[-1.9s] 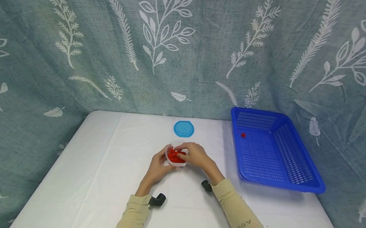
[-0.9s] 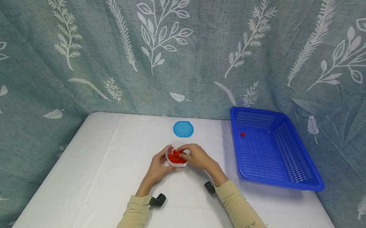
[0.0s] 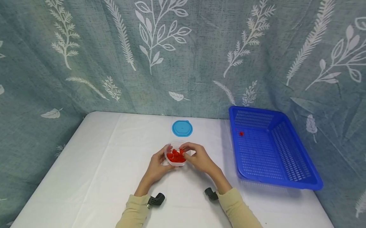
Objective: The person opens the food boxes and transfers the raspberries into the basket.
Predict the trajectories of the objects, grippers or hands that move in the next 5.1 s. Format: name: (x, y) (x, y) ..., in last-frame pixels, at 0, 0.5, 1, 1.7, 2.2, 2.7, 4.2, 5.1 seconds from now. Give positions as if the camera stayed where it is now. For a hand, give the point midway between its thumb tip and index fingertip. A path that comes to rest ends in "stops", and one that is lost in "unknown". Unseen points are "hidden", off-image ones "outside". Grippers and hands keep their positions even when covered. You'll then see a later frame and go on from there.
red raspberry: (181, 151) (185, 153) (205, 140) (245, 112) (253, 109) (257, 117) (248, 135) (248, 135)
right hand: (186, 150) (188, 152) (207, 140) (246, 112) (253, 110) (257, 117) (250, 117) (195, 140)

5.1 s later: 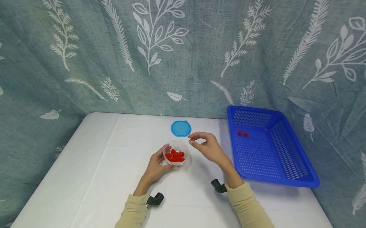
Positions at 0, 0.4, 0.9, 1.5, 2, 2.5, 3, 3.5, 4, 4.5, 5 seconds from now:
red raspberry: hidden hidden hidden hidden hidden hidden (179, 153) (180, 152) (188, 147) (221, 121) (239, 114)
right hand: (193, 139) (184, 152) (183, 152) (184, 152) (183, 153) (182, 153) (182, 152) (183, 151) (191, 146) (223, 122) (240, 114)

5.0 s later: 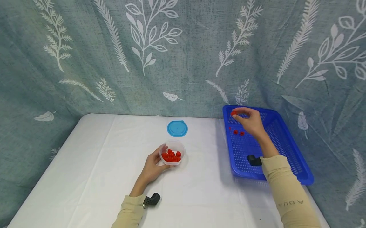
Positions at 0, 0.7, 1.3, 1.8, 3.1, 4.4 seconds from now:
red raspberry: (233, 113) (245, 129) (246, 134) (247, 138) stops
right hand: (236, 113) (247, 128) (249, 133) (249, 129) (183, 148) (175, 153)

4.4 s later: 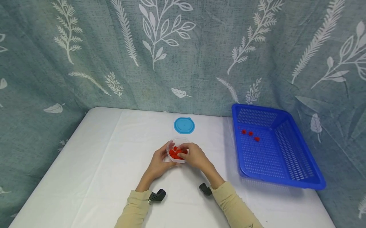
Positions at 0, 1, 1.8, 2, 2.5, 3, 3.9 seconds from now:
red raspberry: (180, 151) (179, 150) (187, 148) (193, 144) (228, 122) (253, 111) (260, 125)
right hand: (182, 151) (183, 149) (191, 146) (197, 143) (230, 123) (254, 112) (262, 125)

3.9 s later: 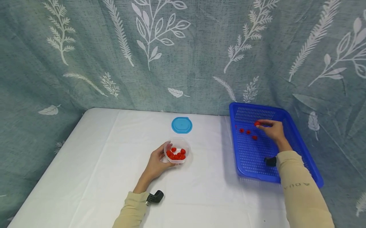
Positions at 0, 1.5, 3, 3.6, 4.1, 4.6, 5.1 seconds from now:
red raspberry: (257, 124) (256, 133) stops
right hand: (259, 123) (254, 102) (183, 150) (183, 153) (183, 154) (181, 155) (181, 150)

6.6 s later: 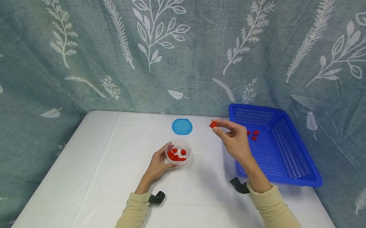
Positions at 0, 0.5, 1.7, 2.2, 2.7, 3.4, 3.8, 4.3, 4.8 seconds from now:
red raspberry: (213, 125) (244, 105) (245, 120) (246, 126) (244, 127) (238, 126) stops
right hand: (216, 125) (244, 106) (247, 121) (246, 127) (247, 123) (225, 103) (195, 131) (181, 153) (178, 155)

